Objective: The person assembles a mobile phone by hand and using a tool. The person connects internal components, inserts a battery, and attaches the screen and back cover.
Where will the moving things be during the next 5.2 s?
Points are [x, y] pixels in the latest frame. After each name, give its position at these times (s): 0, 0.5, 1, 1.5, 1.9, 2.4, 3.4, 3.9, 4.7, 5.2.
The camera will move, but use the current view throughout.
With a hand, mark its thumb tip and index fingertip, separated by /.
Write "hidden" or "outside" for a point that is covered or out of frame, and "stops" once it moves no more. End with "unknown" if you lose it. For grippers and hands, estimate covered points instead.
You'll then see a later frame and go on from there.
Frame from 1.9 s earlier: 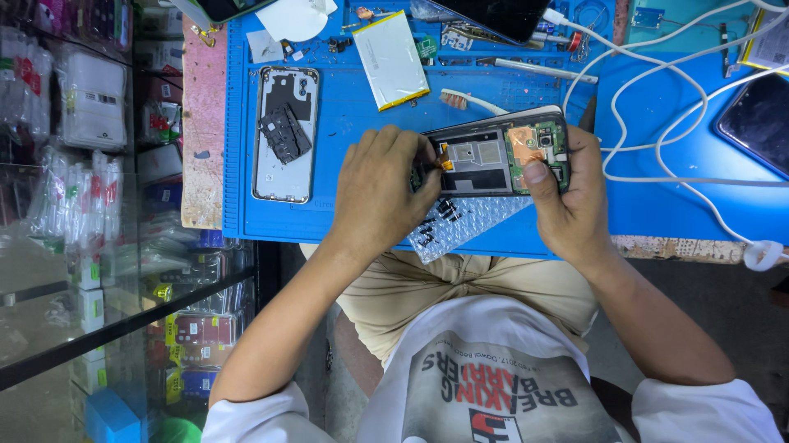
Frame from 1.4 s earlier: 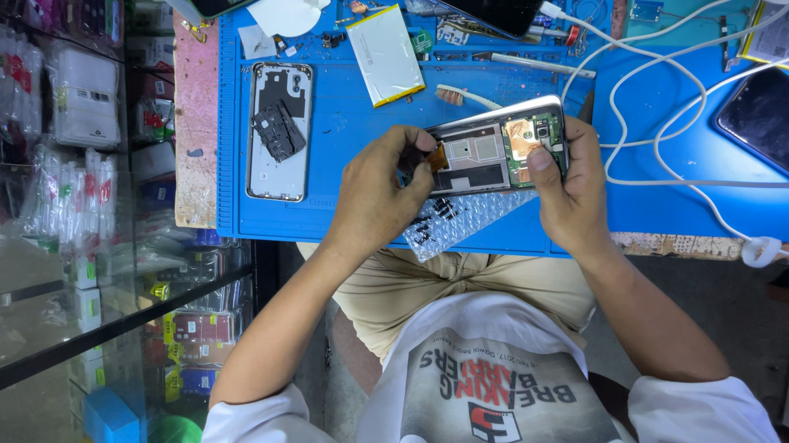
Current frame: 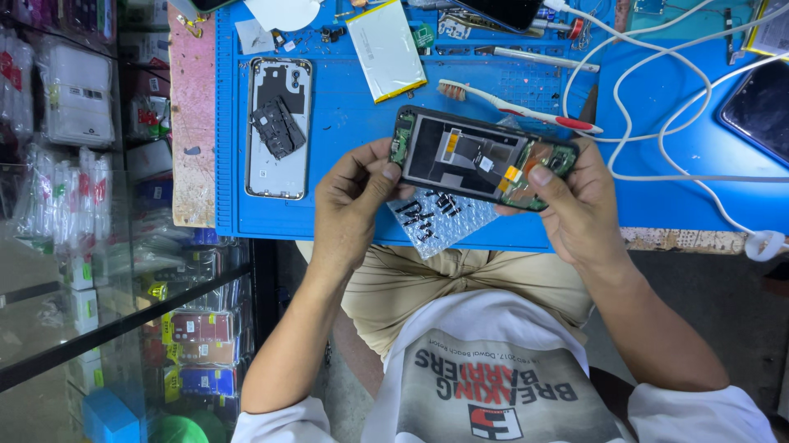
opened black phone chassis: [481, 158] [477, 156] [471, 162] [467, 299] [466, 299] [454, 212] [461, 182] stops
left hand: [390, 166]/[396, 142] [401, 147]/[407, 127] [410, 151]/[422, 121] [449, 260]/[458, 242] [449, 266]/[450, 235] [452, 196]/[449, 165] [479, 189]/[468, 170] [471, 223]/[449, 163] [473, 226]/[446, 154] [474, 225]/[445, 155]
right hand: [543, 172]/[543, 151] [527, 183]/[521, 176] [517, 194]/[508, 183] [503, 264]/[492, 242] [502, 257]/[493, 255] [507, 197]/[490, 190] [466, 56]/[453, 34] [470, 21]/[464, 12] [550, 159]/[544, 142] [536, 181]/[533, 166]

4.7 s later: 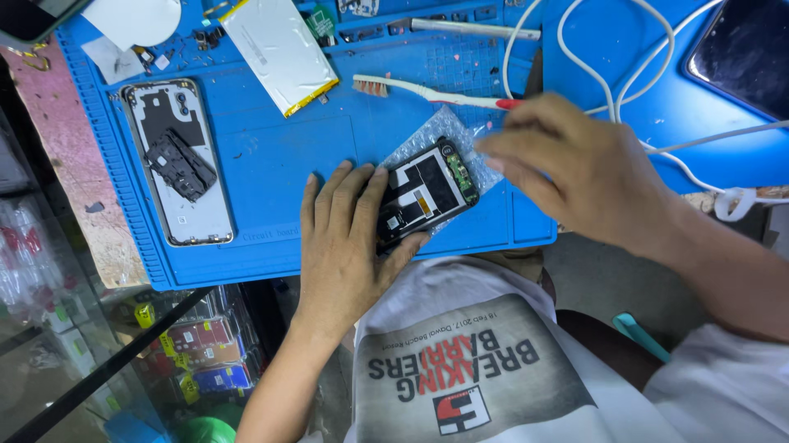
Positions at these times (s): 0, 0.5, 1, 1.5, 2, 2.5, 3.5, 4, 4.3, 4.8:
curved metal tweezers: hidden [475, 171] [470, 170] [454, 153] [483, 108] [531, 96] stops
left hand: [426, 240]/[379, 170] [428, 238]/[380, 171] [428, 240]/[382, 171] [428, 238]/[382, 169] [439, 241]/[440, 177] [448, 221]/[408, 156] [451, 228]/[445, 162] [449, 222]/[445, 163] [448, 224]/[443, 162] [443, 238]/[420, 175]
right hand: [494, 170]/[485, 150] [484, 184]/[480, 165] [484, 169]/[482, 161] [465, 156]/[466, 143] [499, 116]/[485, 99] [466, 197]/[463, 168] [464, 212]/[468, 177] [460, 217]/[467, 180] [460, 215]/[466, 181] [460, 225]/[460, 173]

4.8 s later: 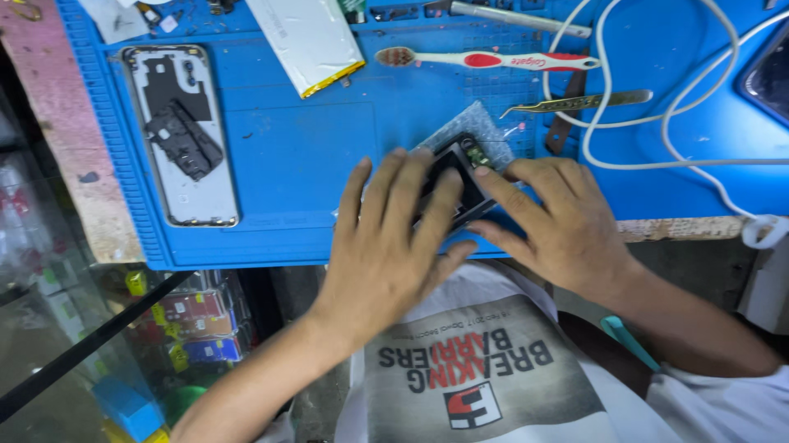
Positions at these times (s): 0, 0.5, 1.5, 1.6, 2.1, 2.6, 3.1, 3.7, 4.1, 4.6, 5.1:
opened black phone chassis: [432, 191] [404, 210] [413, 199] [419, 198] [400, 204] [400, 192] [393, 213] [424, 204] [429, 198] stops
curved metal tweezers: [579, 102] [579, 102] [579, 102] [579, 102] [543, 94] [551, 146] [518, 139] [453, 136] [445, 134] [446, 165] [450, 166]
left hand: [466, 245]/[450, 178] [448, 435]/[489, 421] [433, 241]/[410, 169] [435, 244]/[413, 170] [421, 250]/[400, 175] [407, 243]/[388, 158] [488, 216]/[471, 121] [443, 162]/[439, 128] [435, 149]/[435, 128] [430, 186]/[443, 159] [435, 185]/[443, 162]
right hand: [482, 230]/[489, 176] [466, 230]/[471, 172] [476, 212]/[464, 157] [509, 169]/[496, 125] [543, 117]/[546, 93] [539, 170]/[559, 145] [500, 165]/[530, 133] [500, 160]/[505, 131] [488, 151]/[494, 144] [483, 171]/[487, 162] [482, 173]/[487, 165]

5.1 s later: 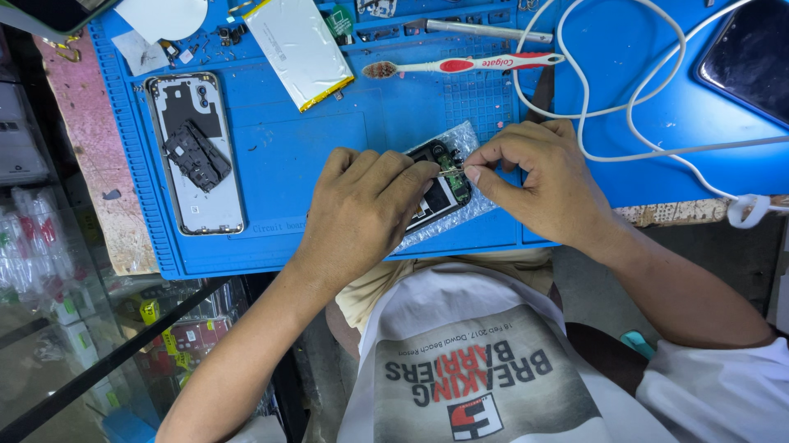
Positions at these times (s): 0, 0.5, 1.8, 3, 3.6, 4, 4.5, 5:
opened black phone chassis: [422, 197] [418, 192] [427, 215] [428, 208] stops
curved metal tweezers: [439, 174] [437, 186] [450, 196] [444, 194] stops
left hand: [425, 189]/[431, 167] [413, 205]/[426, 186] [427, 195]/[425, 194] [420, 195]/[426, 186] [419, 198]/[424, 191] [416, 196]/[432, 183] stops
right hand: [468, 179]/[473, 173] [475, 181]/[480, 172] [470, 194]/[482, 198] stops

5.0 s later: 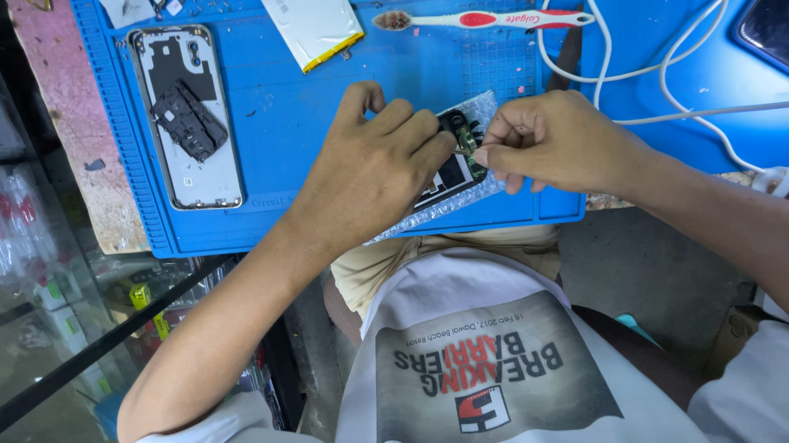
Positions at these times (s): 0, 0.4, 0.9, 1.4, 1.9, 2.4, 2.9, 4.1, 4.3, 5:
opened black phone chassis: [439, 170] [437, 171] [441, 170] [441, 169] [440, 169] [438, 171] [442, 169] [393, 173] stops
curved metal tweezers: [459, 151] [459, 151] [460, 152] [459, 149] [460, 152] [459, 151] [461, 150] [326, 135] [279, 138] [279, 138]
left hand: [432, 156]/[440, 146] [429, 155]/[442, 142] [434, 158]/[444, 143] [433, 156]/[443, 140] [430, 156]/[442, 141] [432, 156]/[442, 141] [433, 152]/[444, 142] [306, 147]/[317, 125] [338, 181]/[323, 130] [378, 234]/[337, 152]
right hand: [483, 158]/[492, 162] [481, 158]/[489, 162] [480, 157]/[491, 161] [482, 155]/[491, 160] [482, 156]/[491, 161] [479, 158]/[491, 164] [480, 158]/[492, 163] [487, 136]/[483, 124] [463, 114]/[464, 98] [430, 109]/[443, 77]

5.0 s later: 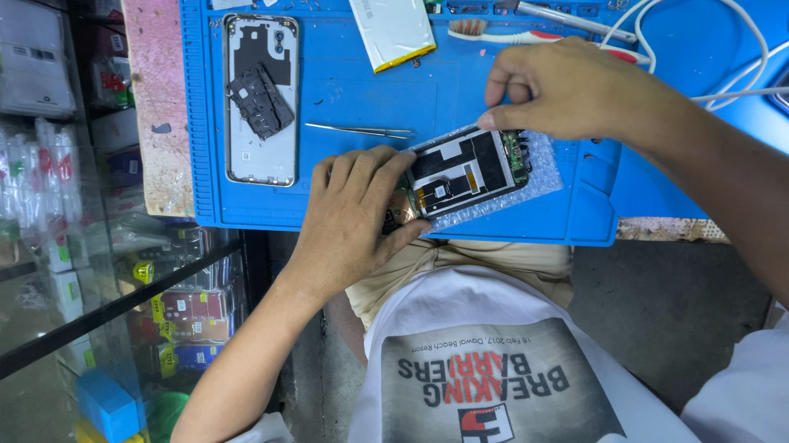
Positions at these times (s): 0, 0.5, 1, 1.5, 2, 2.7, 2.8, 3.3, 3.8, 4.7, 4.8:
opened black phone chassis: [454, 176] [455, 175] [475, 178] [478, 172] [443, 180] [476, 167] [476, 166] [476, 164] [475, 168] stops
curved metal tweezers: [361, 130] [361, 130] [361, 130] [361, 130] [306, 119] [563, 164] [561, 164] [552, 166] [557, 155] [539, 150] [540, 149]
left hand: [427, 233]/[407, 151] [455, 225]/[446, 128] [484, 212]/[494, 119] [483, 212]/[494, 131] [482, 206]/[480, 139] [484, 203]/[503, 112] [485, 203]/[504, 112] [482, 204]/[505, 114] [481, 210]/[502, 132] [487, 211]/[496, 123] [484, 212]/[493, 125]
right hand: [488, 129]/[502, 103] [534, 162]/[539, 134] [527, 166]/[513, 136] [534, 137]/[527, 121] [314, 106]/[312, 97] [569, 178]/[563, 159] [568, 178]/[564, 161] [566, 182]/[557, 162] [573, 166]/[566, 150] [555, 167]/[550, 148] [559, 167]/[550, 148]

